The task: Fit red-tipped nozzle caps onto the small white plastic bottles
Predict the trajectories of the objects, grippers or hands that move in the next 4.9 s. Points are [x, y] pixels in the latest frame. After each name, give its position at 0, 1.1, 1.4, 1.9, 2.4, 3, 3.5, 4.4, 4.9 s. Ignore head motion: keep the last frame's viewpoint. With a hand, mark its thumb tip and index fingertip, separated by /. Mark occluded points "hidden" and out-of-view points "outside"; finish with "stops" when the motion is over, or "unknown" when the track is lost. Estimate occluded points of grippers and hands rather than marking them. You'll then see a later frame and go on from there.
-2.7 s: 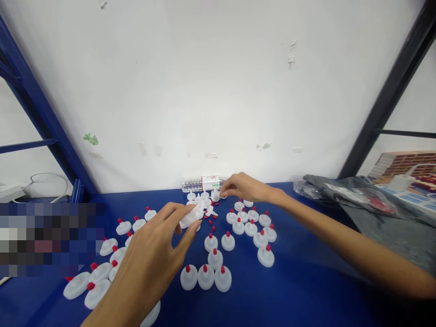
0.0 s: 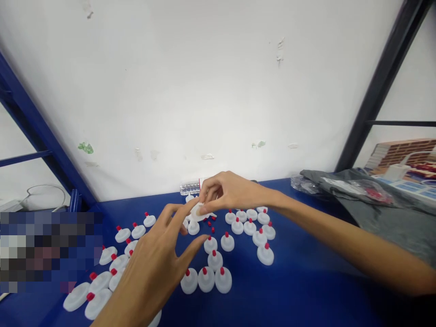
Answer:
white plastic nozzle lid: [198, 212] [181, 213] [182, 215] [189, 218] [200, 202] [233, 199] stops
left hand: [201, 229]/[199, 202] [188, 220]/[182, 204] [189, 221]/[184, 206] [191, 224]/[191, 208] [193, 220]/[186, 187] [192, 220]/[189, 193] [192, 219]/[190, 193] [200, 225]/[198, 201] [191, 219]/[195, 206]
right hand: [201, 217]/[204, 208] [215, 221]/[217, 225] [200, 203]/[199, 204] [197, 211]/[197, 210] [201, 194]/[201, 204] [225, 195]/[231, 201] [220, 187]/[218, 188] [194, 217]/[187, 203] [220, 210]/[220, 210]

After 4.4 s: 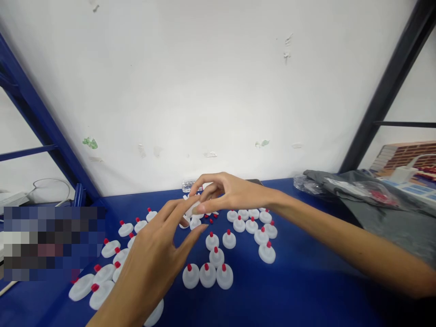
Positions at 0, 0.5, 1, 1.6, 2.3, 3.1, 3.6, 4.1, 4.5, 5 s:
white plastic nozzle lid: [193, 210] [187, 216] [191, 221] [190, 218] [218, 216] [224, 225] stops
small red tip cap: hidden hidden [210, 202] [199, 206] [212, 212] [223, 218] stops
left hand: [203, 221]/[201, 198] [194, 215]/[197, 203] [194, 224]/[193, 212] [197, 222]/[197, 207] [193, 214]/[193, 204] [190, 216]/[191, 210] [191, 216]/[192, 211] [191, 216]/[193, 211] [193, 219]/[194, 214] [192, 220]/[194, 217]
right hand: [198, 213]/[191, 199] [221, 208]/[222, 207] [210, 201]/[211, 203] [200, 211]/[200, 213] [214, 212]/[218, 218] [209, 213]/[215, 209] [220, 203]/[219, 208] [227, 183]/[225, 185] [247, 195]/[244, 195] [250, 198]/[248, 200]

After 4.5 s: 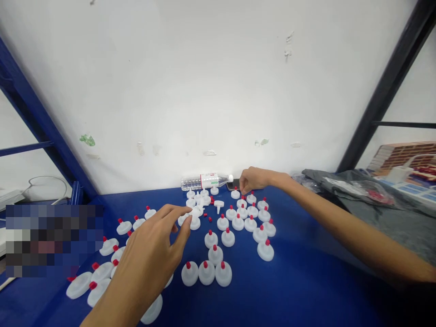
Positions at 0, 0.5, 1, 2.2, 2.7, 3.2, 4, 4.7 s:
white plastic nozzle lid: [219, 204] [219, 204] [219, 204] [217, 204] [200, 199] [190, 210] [192, 216] [191, 216]
left hand: [192, 217]/[193, 213] [191, 218]/[193, 215] [192, 219]/[194, 214] [193, 220]/[195, 218] [198, 218]/[188, 194] [194, 214]/[189, 204] [195, 219]/[197, 207] [196, 219]/[199, 202]
right hand: [246, 194]/[243, 193] [249, 197]/[246, 198] [225, 195]/[222, 196] [214, 209]/[216, 207] [202, 194]/[202, 193] [195, 203]/[200, 201] [188, 203]/[190, 207] [192, 207]/[193, 210]

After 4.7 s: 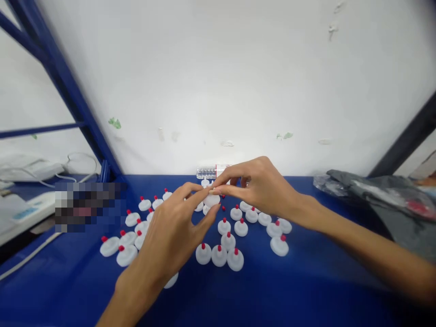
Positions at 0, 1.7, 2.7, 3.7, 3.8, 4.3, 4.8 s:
white plastic nozzle lid: [212, 200] [296, 240] stops
white plastic nozzle lid: hidden [194, 205] [198, 192] [197, 195] stops
left hand: [215, 204]/[218, 189] [198, 200]/[207, 198] [201, 204]/[206, 180] [203, 201]/[201, 184] [202, 200]/[202, 184] [206, 201]/[203, 183] [206, 202]/[204, 187]
right hand: [214, 191]/[214, 194] [269, 196]/[275, 199] [199, 194]/[204, 197] [253, 170]/[254, 165] [251, 161]/[252, 165] [228, 194]/[224, 193] [250, 175]/[250, 168]

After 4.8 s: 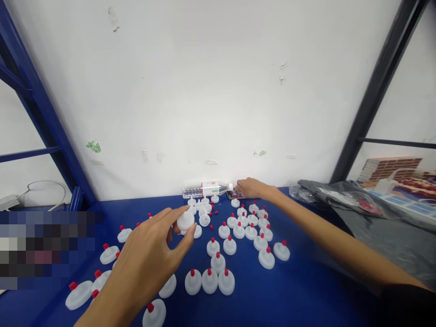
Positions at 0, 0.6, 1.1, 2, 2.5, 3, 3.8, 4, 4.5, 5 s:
white plastic nozzle lid: [185, 220] [186, 220] [186, 221] [187, 223] [190, 224] [227, 207] hidden hidden hidden hidden
white plastic nozzle lid: hidden hidden hidden hidden hidden [206, 219] [206, 219] [206, 220] [188, 220] [186, 220]
left hand: [194, 223]/[191, 208] [194, 224]/[191, 208] [194, 225]/[191, 211] [195, 225]/[191, 219] [200, 225]/[184, 233] [191, 219]/[189, 214] [192, 219]/[191, 215] [193, 219]/[191, 216] [195, 222]/[193, 210] [190, 222]/[186, 213]
right hand: [235, 191]/[235, 184] [218, 214]/[216, 214] [217, 212]/[215, 214] [197, 221]/[192, 221] [190, 222]/[188, 224] [227, 206]/[227, 204] [206, 211]/[213, 214] [204, 221]/[216, 222] [193, 218]/[198, 225] [217, 216]/[214, 214]

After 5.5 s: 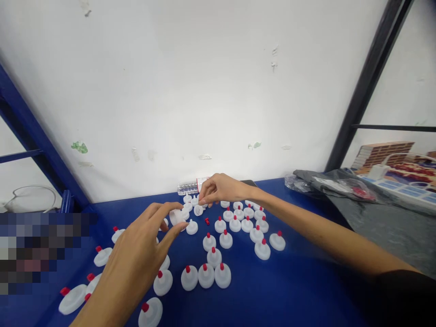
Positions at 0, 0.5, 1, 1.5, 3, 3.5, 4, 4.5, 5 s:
white plastic nozzle lid: [177, 217] [179, 214] [182, 215] [217, 209] stops
white plastic nozzle lid: hidden hidden hidden hidden [178, 214] [179, 215] [179, 216] [181, 219] [204, 199]
small red tip cap: hidden hidden hidden hidden hidden [209, 200] [196, 191] [188, 206] [204, 191]
left hand: [185, 217]/[181, 208] [183, 217]/[179, 205] [190, 220]/[184, 203] [186, 213]/[183, 197] [186, 218]/[181, 203] [185, 218]/[181, 205] [186, 218]/[182, 207] [188, 220]/[188, 206] [188, 214]/[181, 188]
right hand: [200, 206]/[202, 204] [195, 209]/[192, 208] [196, 212]/[187, 212] [211, 210]/[216, 210] [201, 190]/[198, 191] [212, 205]/[212, 208] [196, 201]/[194, 194] [185, 220]/[190, 212] [204, 197]/[204, 197]

